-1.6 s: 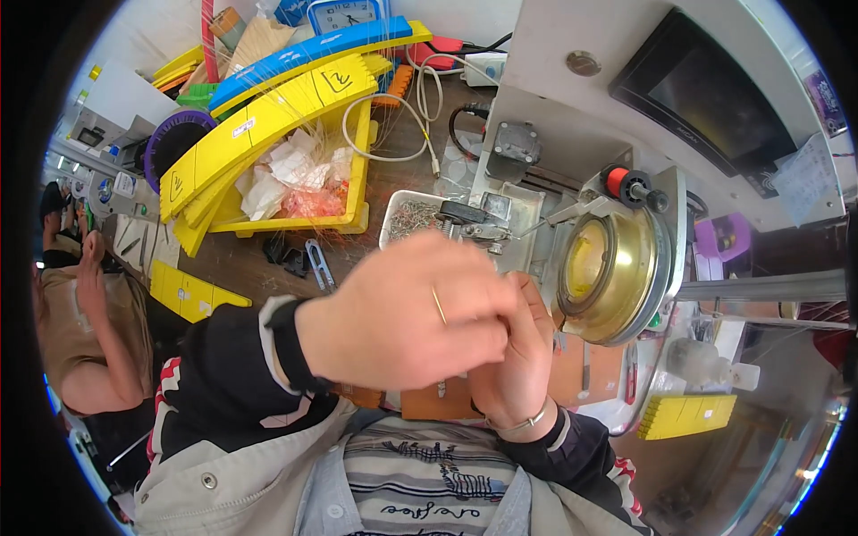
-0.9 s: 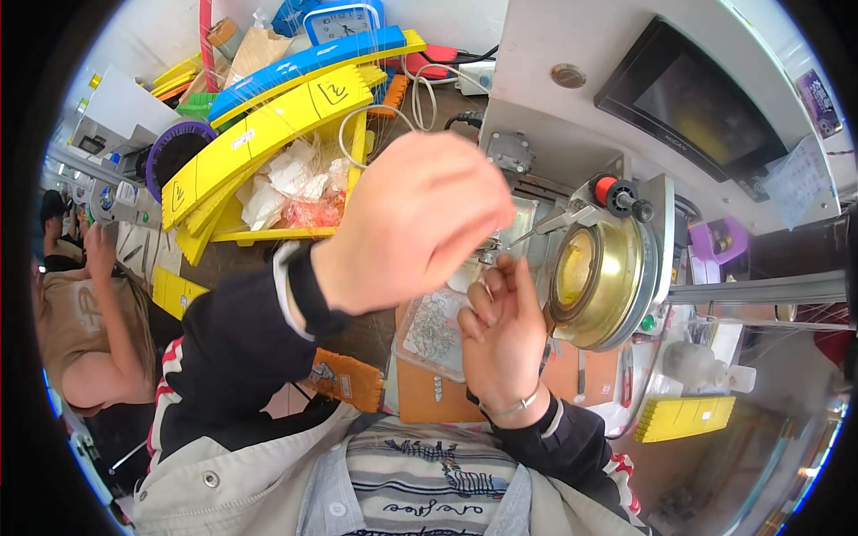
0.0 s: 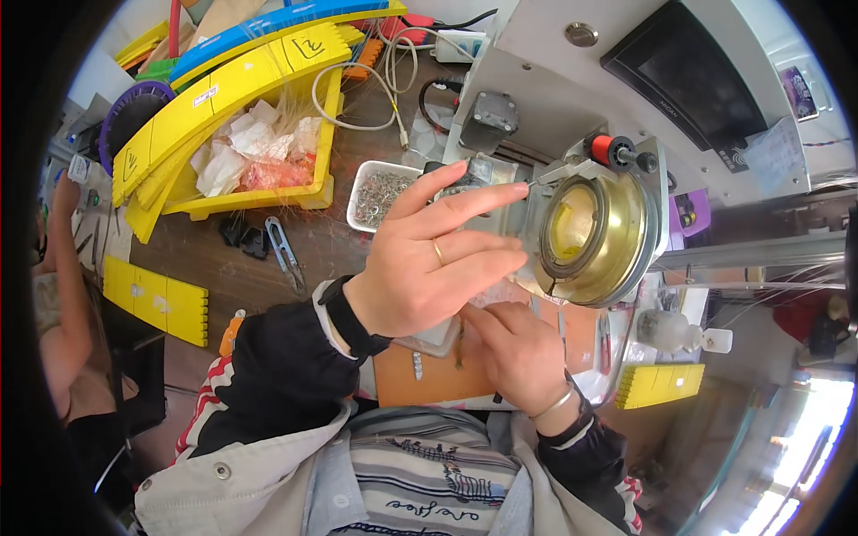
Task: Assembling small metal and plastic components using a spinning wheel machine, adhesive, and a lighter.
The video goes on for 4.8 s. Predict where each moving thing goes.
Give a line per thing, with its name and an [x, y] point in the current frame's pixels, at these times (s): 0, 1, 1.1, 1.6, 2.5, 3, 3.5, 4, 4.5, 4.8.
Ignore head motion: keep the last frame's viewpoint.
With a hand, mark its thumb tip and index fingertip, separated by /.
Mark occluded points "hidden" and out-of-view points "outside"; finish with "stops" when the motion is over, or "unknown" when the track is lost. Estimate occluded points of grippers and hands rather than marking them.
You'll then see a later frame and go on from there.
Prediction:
long swab stick with fluffy tip: [461, 335] [510, 335] [512, 331] [547, 288] [484, 306] stops
left hand: [484, 261]/[508, 256] [472, 249]/[494, 248] [473, 250]/[495, 248] [474, 247]/[494, 243] [477, 234]/[489, 238] [469, 239]/[488, 245] [469, 246]/[486, 245] [470, 249]/[487, 243] [467, 261]/[490, 254] [462, 274]/[483, 274]
right hand: [487, 332]/[474, 302] [504, 329]/[496, 308] [514, 337]/[506, 315] [558, 340]/[548, 303] [515, 372]/[563, 323] [516, 377]/[560, 333] [521, 378]/[555, 341] unknown

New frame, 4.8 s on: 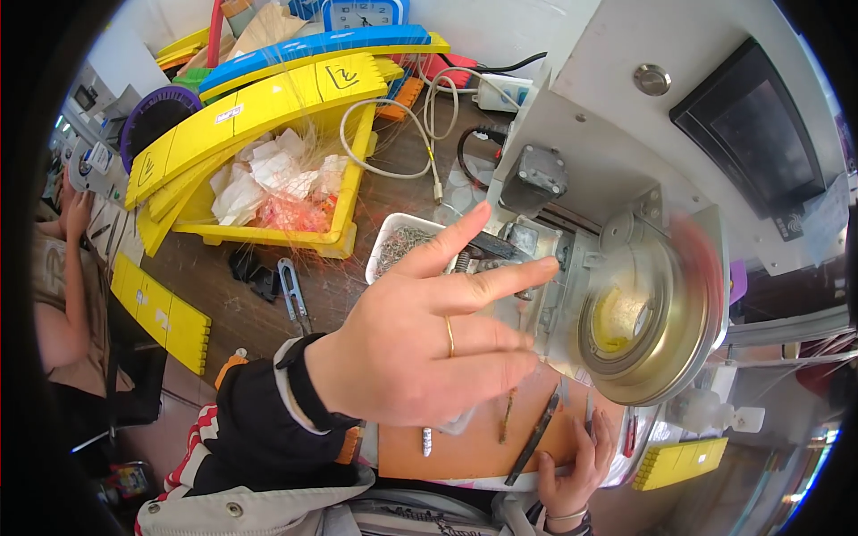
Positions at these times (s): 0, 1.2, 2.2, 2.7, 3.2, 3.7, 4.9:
slim black craft knife: [535, 434] [535, 434] [535, 434] [535, 434] [535, 434] [545, 447] [691, 506]
left hand: [490, 358]/[514, 363] [497, 363]/[500, 364] [495, 356]/[497, 359] [497, 356]/[499, 359] [490, 325]/[495, 337] [494, 329]/[491, 341] [499, 331]/[490, 347]
right hand: [543, 455]/[577, 422] [542, 454]/[574, 423] [545, 453]/[574, 423] [546, 455]/[574, 426] [554, 457]/[580, 434] [546, 445]/[551, 420] [725, 513]/[725, 459]

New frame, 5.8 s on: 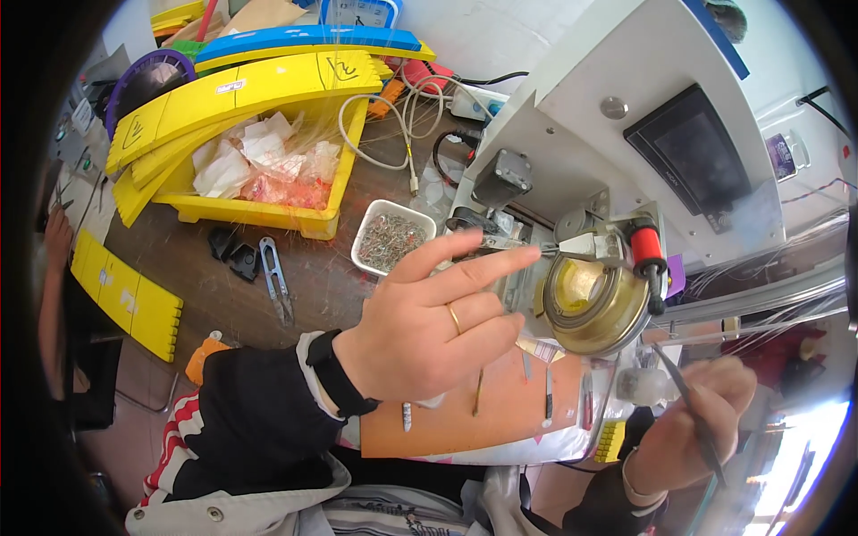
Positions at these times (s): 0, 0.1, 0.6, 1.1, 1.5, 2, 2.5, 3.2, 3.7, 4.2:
slim black craft knife: [693, 411] [673, 389] [608, 322] [618, 317] [706, 449] [519, 403] stops
left hand: [487, 327]/[497, 331] [480, 333]/[502, 323] [488, 359]/[522, 326] [491, 357]/[517, 335] [497, 375]/[523, 357] [248, 202]/[249, 188] [183, 138]/[204, 81] [188, 111]/[190, 102] [414, 267]/[462, 248] [491, 205]/[484, 212]
right hand: [681, 404]/[696, 388] [640, 367]/[662, 350] [571, 306]/[584, 294] [583, 302]/[604, 290] [692, 439]/[695, 432] [548, 422]/[544, 397] [561, 421]/[568, 399] [560, 424]/[570, 405] [578, 415]/[589, 398] [587, 406]/[595, 396]

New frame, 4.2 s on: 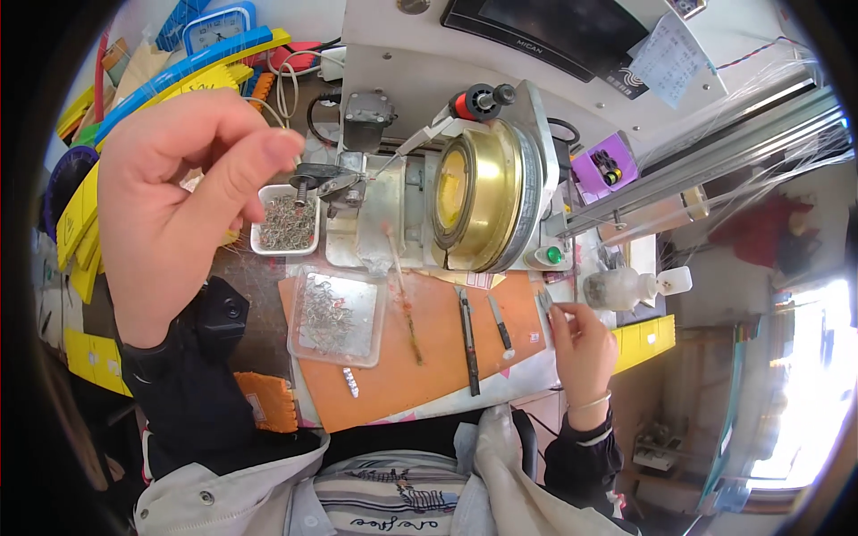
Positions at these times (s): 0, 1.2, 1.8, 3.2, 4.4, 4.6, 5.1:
red-handled thread snips: [550, 314] [603, 357] [505, 413] [418, 335] [387, 245] [381, 244] [379, 251]
left hand: [270, 156]/[273, 165] [450, 346]/[477, 300] [491, 388]/[491, 375] [314, 181]/[319, 156] [355, 173]/[348, 170] [354, 181]/[346, 176] [334, 173]/[333, 169]
right hand: [555, 326]/[561, 313] [610, 355]/[616, 345] [613, 377]/[620, 360] [406, 343]/[369, 324] [422, 222]/[379, 258] [414, 221]/[384, 260] [409, 237]/[373, 273]

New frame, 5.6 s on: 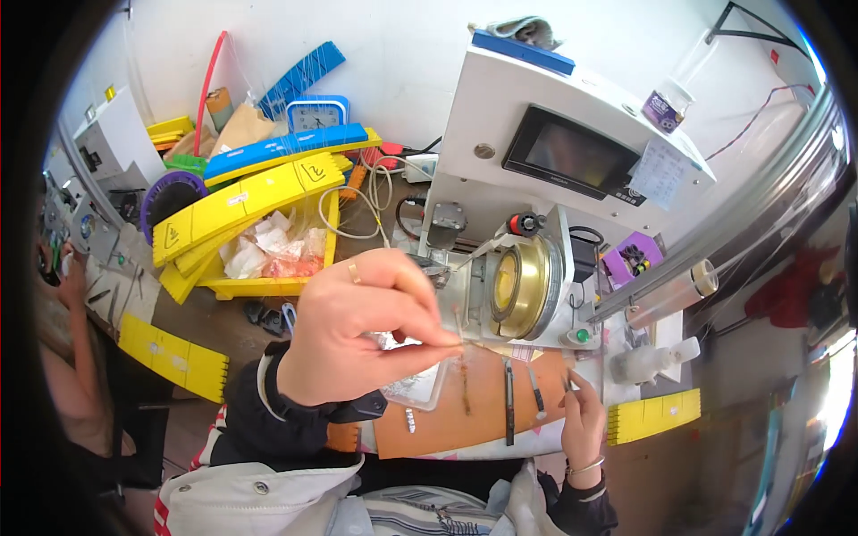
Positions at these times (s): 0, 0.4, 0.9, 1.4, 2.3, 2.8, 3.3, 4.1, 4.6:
red-handled thread snips: [570, 386] [584, 389] stops
small white glue bottle with needle tip: [684, 351] [684, 351] [684, 351] [684, 351] [684, 351] [684, 351] [684, 351] [684, 351] [706, 365]
small metal hook with thin line: hidden hidden hidden [449, 285] [465, 272] [469, 302] [464, 323] [460, 326] [452, 330]
left hand: [444, 351]/[438, 341] [233, 256]/[242, 240] [360, 323]/[358, 339] [413, 275]/[427, 293] [539, 204]/[548, 201] [539, 217]/[542, 202] [451, 336]/[456, 314] [444, 325]/[452, 324] [436, 328]/[442, 325]
right hand: [570, 395]/[571, 373] [585, 389]/[595, 366] [501, 407]/[489, 374] [465, 269]/[457, 273] [463, 268]/[459, 273] [467, 303]/[466, 306] [472, 320]/[469, 324] [601, 405]/[603, 397] [706, 370]/[699, 371]

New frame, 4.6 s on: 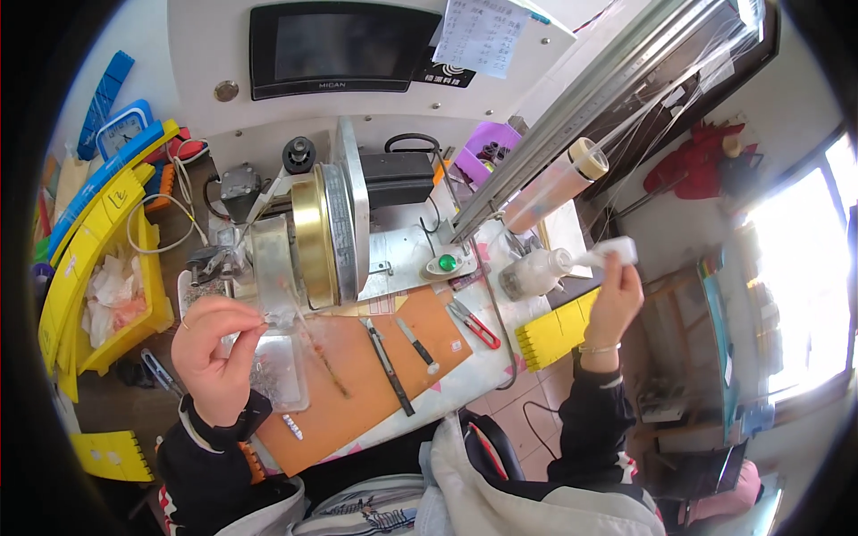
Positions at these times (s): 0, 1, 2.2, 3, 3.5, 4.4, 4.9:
small white glue bottle with needle tip: [613, 253] [344, 349] [386, 359] [319, 339] [256, 318] [278, 328] [293, 370]
small metal hook with thin line: [268, 323] [282, 335] [280, 334] [284, 334] [284, 333] [282, 331] [285, 318]
left hand: [254, 326]/[251, 323] [272, 364]/[266, 348] [274, 365]/[267, 347] [277, 366]/[270, 348] [277, 363]/[271, 345] [275, 358]/[271, 342] [272, 339]/[267, 329]
right hand: [614, 258]/[606, 260] [427, 321]/[445, 342] [424, 330]/[459, 339] [410, 311]/[419, 338] [367, 317]/[392, 344] [391, 342]/[412, 344] [461, 410]/[437, 361]

